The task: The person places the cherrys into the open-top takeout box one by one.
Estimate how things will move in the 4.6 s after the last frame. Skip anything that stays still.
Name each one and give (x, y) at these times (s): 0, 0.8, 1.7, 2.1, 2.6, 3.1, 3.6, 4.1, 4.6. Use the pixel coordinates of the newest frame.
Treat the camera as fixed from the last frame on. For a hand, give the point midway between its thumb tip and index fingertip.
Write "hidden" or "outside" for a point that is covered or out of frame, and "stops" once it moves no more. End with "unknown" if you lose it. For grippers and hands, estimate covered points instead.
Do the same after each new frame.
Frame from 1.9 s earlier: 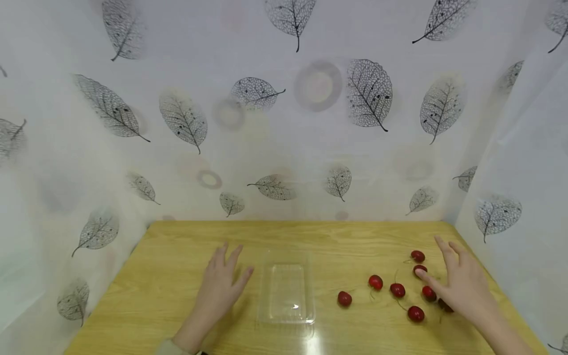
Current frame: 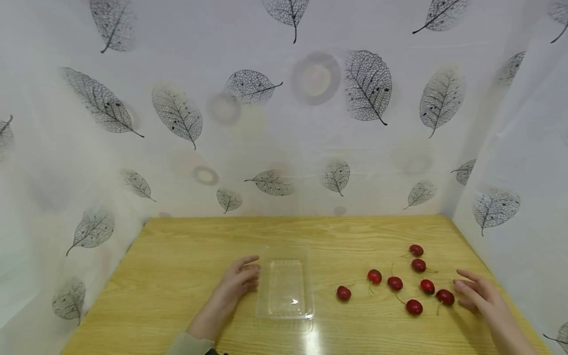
red cherry: (446, 297) (446, 297) (445, 296) (448, 294) (443, 286) (415, 269) (386, 261) (365, 256) (345, 255)
left hand: (258, 264) (262, 272) stops
right hand: (458, 274) (444, 288) (442, 294) (442, 292) (440, 283) (413, 269) (385, 260) (363, 254) (343, 254)

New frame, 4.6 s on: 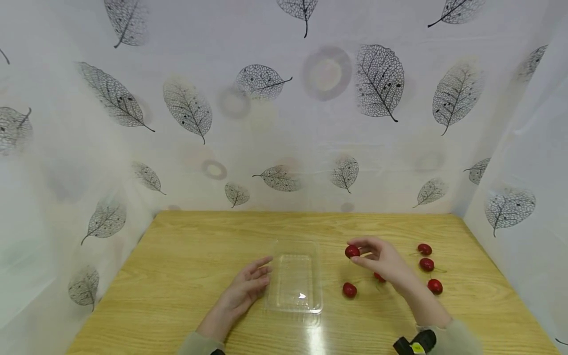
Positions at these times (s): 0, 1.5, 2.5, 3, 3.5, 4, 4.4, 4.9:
red cherry: (352, 252) (302, 269) (292, 284) (292, 287) (286, 288) stops
right hand: (349, 251) (299, 272) (291, 287) (291, 286) (291, 283) (295, 275) (303, 269) (326, 256)

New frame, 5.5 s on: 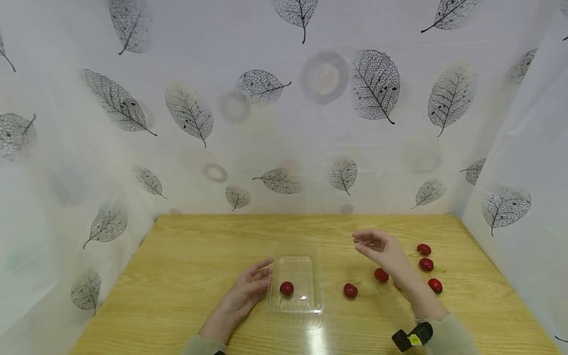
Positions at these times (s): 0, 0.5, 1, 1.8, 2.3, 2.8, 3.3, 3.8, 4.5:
right hand: (355, 241) (381, 233) (401, 234) (423, 235) (431, 241) unknown

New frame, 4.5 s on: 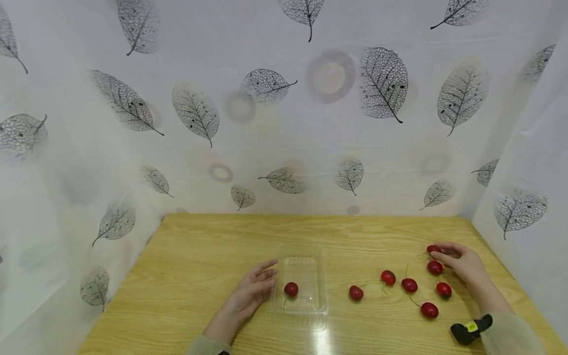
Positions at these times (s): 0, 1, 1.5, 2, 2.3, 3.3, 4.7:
red cherry: (434, 250) (416, 241) (398, 236) (377, 238) (360, 241) (323, 266) (305, 287)
right hand: (435, 249) (417, 240) (397, 236) (377, 237) (360, 241) (322, 267) (304, 290)

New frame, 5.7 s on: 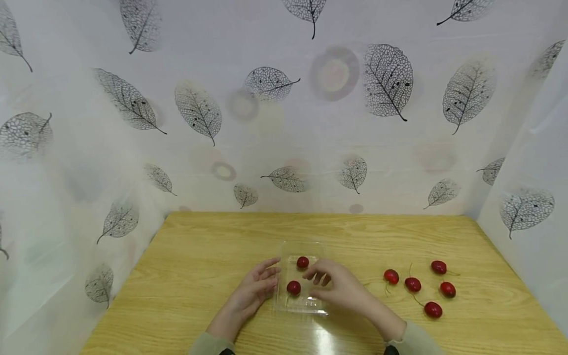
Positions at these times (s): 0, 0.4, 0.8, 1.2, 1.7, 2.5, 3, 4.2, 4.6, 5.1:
right hand: (307, 287) (309, 283) (314, 277) (323, 271) (339, 266) (378, 255) (401, 253) (440, 256) (444, 258) (444, 262)

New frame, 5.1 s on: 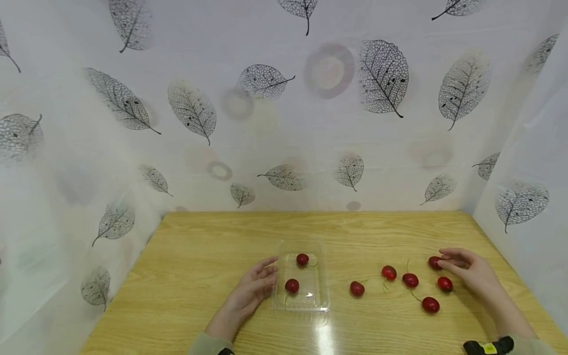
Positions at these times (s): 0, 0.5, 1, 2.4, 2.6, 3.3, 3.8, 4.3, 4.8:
red cherry: (436, 262) (435, 262) (435, 262) (417, 254) (411, 254) (393, 253) (379, 254) (363, 254) (349, 258)
right hand: (441, 258) (437, 260) (437, 260) (417, 254) (412, 254) (393, 254) (378, 254) (362, 253) (347, 258)

